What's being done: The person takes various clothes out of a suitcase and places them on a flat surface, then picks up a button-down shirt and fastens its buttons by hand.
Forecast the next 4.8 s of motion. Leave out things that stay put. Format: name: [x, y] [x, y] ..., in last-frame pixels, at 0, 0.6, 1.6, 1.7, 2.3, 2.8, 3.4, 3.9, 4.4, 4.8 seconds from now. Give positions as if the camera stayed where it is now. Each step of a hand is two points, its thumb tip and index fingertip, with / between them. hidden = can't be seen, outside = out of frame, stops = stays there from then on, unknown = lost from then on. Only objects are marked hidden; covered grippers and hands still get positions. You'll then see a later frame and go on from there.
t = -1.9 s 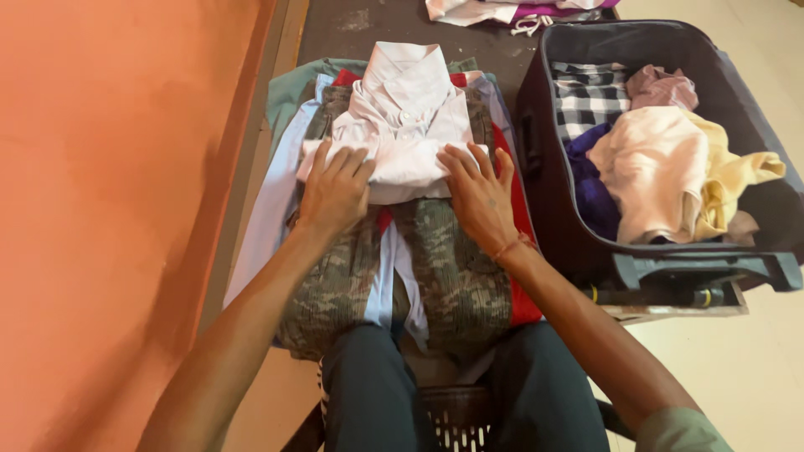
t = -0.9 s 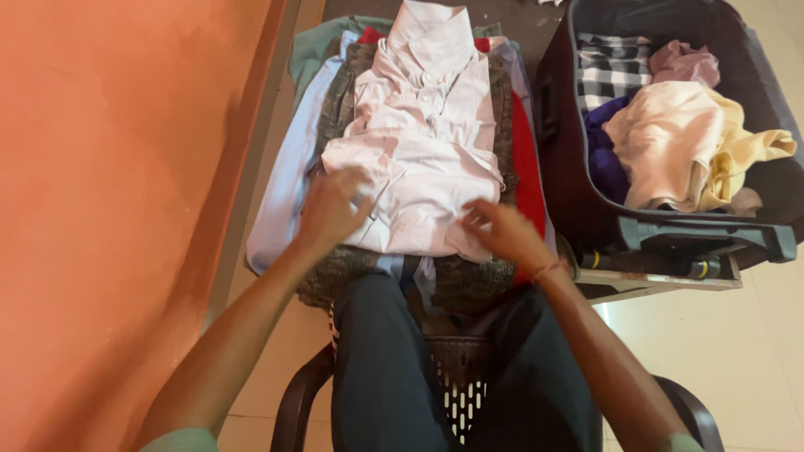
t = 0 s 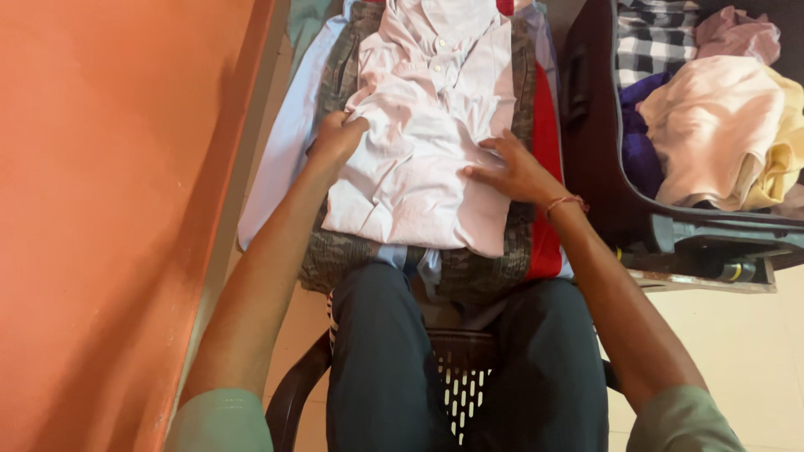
pale pink button-down shirt: [427, 123] [431, 123] [427, 159] [429, 160] [424, 168] [423, 160] [421, 157] [431, 161] [429, 169] [427, 160]
left hand: [367, 125]/[363, 126] [411, 184]/[417, 155] [403, 320]/[387, 240] [399, 315]/[381, 238] [407, 278]/[410, 237] [419, 346]/[412, 323] [421, 347]/[404, 306] [388, 288]/[388, 277] [354, 258]/[362, 251] [331, 276]/[339, 262]
right hand: [467, 176]/[484, 147] [468, 183]/[480, 167] [455, 333]/[450, 275] [459, 327]/[450, 275] [438, 318]/[432, 290] [433, 332]/[434, 323] [436, 313]/[431, 304] [433, 322]/[431, 314] [398, 295]/[386, 279] [404, 275]/[391, 275]

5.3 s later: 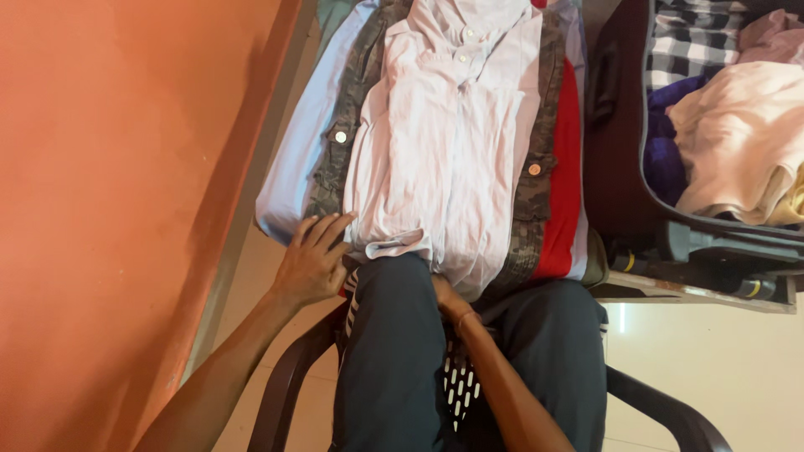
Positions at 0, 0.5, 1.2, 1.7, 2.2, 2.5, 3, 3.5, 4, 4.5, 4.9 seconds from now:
pale pink button-down shirt: [446, 144] [442, 145] [437, 141] [435, 136] [433, 136] [438, 142] [428, 132] [419, 137] [418, 139] [423, 142] [427, 149]
left hand: [342, 264]/[346, 245] [384, 253]/[378, 243] [127, 124]/[119, 126] [253, 70]/[241, 73] [414, 215]/[387, 239] [430, 231]/[412, 240] [343, 217]/[344, 225] [295, 216]/[284, 198] [253, 266]/[259, 250] [271, 160]/[265, 151] [287, 128]/[272, 127]
right hand: [417, 280]/[417, 284] [432, 275]/[437, 261] [430, 278]/[432, 260] [429, 274]/[426, 259] [426, 270]/[436, 248] [424, 268]/[426, 246] [434, 270]/[432, 251] [439, 267]/[434, 253] [437, 265]/[433, 250] [424, 277]/[423, 262] [425, 286]/[419, 271]

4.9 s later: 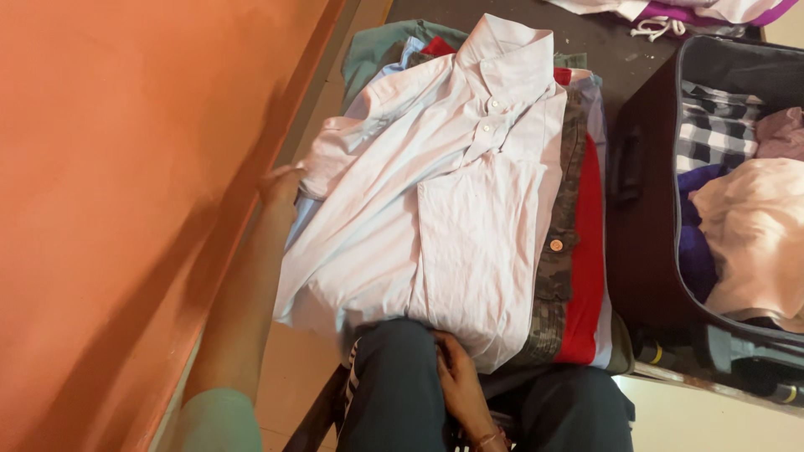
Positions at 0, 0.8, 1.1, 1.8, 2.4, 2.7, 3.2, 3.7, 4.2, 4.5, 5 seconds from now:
pale pink button-down shirt: [442, 201] [432, 195] [424, 205] [442, 188] [419, 190] [442, 196] [457, 192] [458, 198] [461, 216] [445, 218] [428, 219]
left hand: [304, 170]/[289, 168] [238, 85]/[220, 76] [245, 96]/[229, 86] [400, 173]/[386, 155] [422, 180]/[416, 183] [493, 217]/[490, 209] [596, 244]/[583, 218] [615, 235]/[601, 215] [493, 340]/[485, 321] [519, 373]/[509, 350] [512, 359]/[498, 328]
right hand: [434, 354]/[428, 335] [436, 350]/[428, 334] [435, 358]/[431, 344] [428, 381]/[434, 377] [437, 422]/[442, 391] [435, 421]/[443, 386] [435, 421]/[445, 390] [443, 423]/[453, 392] [511, 383]/[516, 365] [552, 360]/[571, 335] [498, 311]/[500, 281]

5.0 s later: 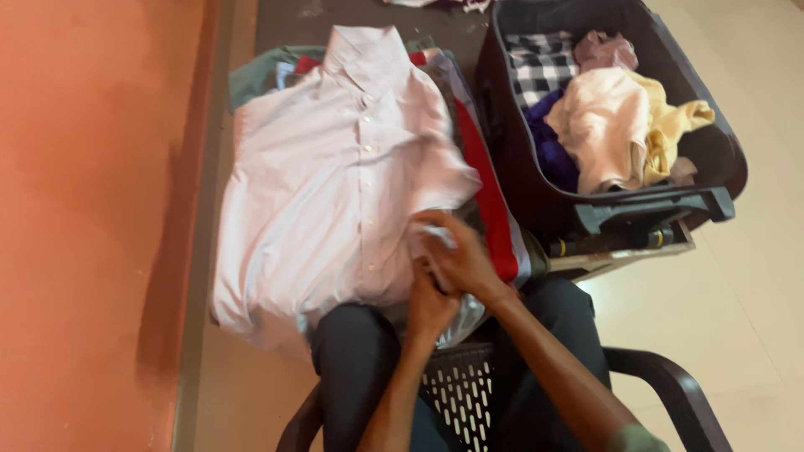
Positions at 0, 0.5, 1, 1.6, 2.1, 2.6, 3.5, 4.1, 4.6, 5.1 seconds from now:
pale pink button-down shirt: [352, 195] [349, 182] [343, 182] [344, 186] [344, 201] [365, 192] [371, 199] [371, 195] [366, 192] [365, 188]
left hand: [459, 281]/[442, 264] [434, 255]/[433, 256] [434, 253]/[432, 254] [452, 257]/[441, 248] [481, 272]/[465, 244] [521, 300]/[513, 246] [552, 309]/[548, 298] [545, 329]/[543, 317] [512, 336]/[513, 317] [486, 301]/[479, 296]
right hand: [427, 242]/[421, 219] [441, 162]/[441, 145] [441, 128]/[450, 96] [432, 173]/[446, 145] [428, 212]/[398, 170] [496, 166]/[478, 151] [544, 134]/[530, 121] [550, 105]/[553, 111] [524, 125]/[523, 96] [533, 214]/[554, 169]

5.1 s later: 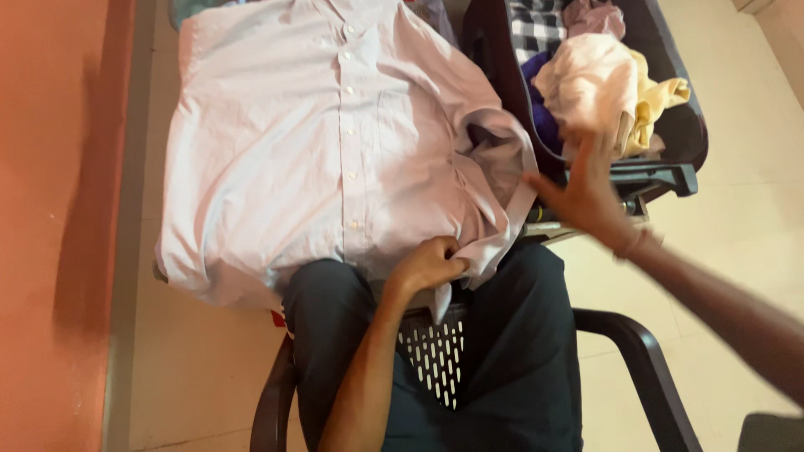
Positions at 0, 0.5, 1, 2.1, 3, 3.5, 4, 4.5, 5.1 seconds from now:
left hand: [467, 266]/[457, 261] [461, 280]/[456, 278] [480, 287]/[482, 276] [490, 261]/[495, 250] [257, 44]/[241, 15] [260, 63]/[251, 57] [285, 109]/[281, 100] [288, 89]/[275, 53] [257, 124]/[247, 106]
right hand: [528, 183]/[559, 139] [510, 248]/[519, 246] [596, 217]/[601, 211] [461, 54]/[461, 55] [354, 109]/[364, 75] [349, 111]/[359, 78] stops

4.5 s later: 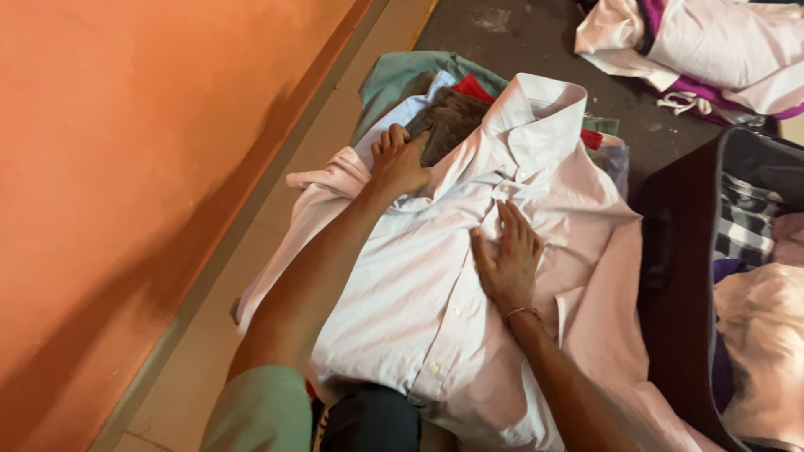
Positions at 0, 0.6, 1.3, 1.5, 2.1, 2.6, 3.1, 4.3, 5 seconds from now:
pale pink button-down shirt: [465, 261] [459, 262] [461, 252] [463, 253] [461, 262] [465, 257] [467, 270] [470, 268] [458, 281]
left hand: [422, 174]/[425, 136] [374, 210]/[374, 186] [350, 102]/[342, 87] [385, 147]/[377, 112] [420, 274]/[412, 232] [424, 262]/[414, 219] [415, 266]/[411, 237] [425, 414]/[397, 370] [406, 390]/[393, 380]
right hand: [475, 234]/[501, 203] [470, 234]/[499, 203] [473, 231]/[502, 201] [476, 231]/[504, 201] [569, 250]/[596, 223] [570, 227]/[606, 204] [542, 377]/[565, 341] [548, 417]/[584, 394] [552, 447]/[597, 435]

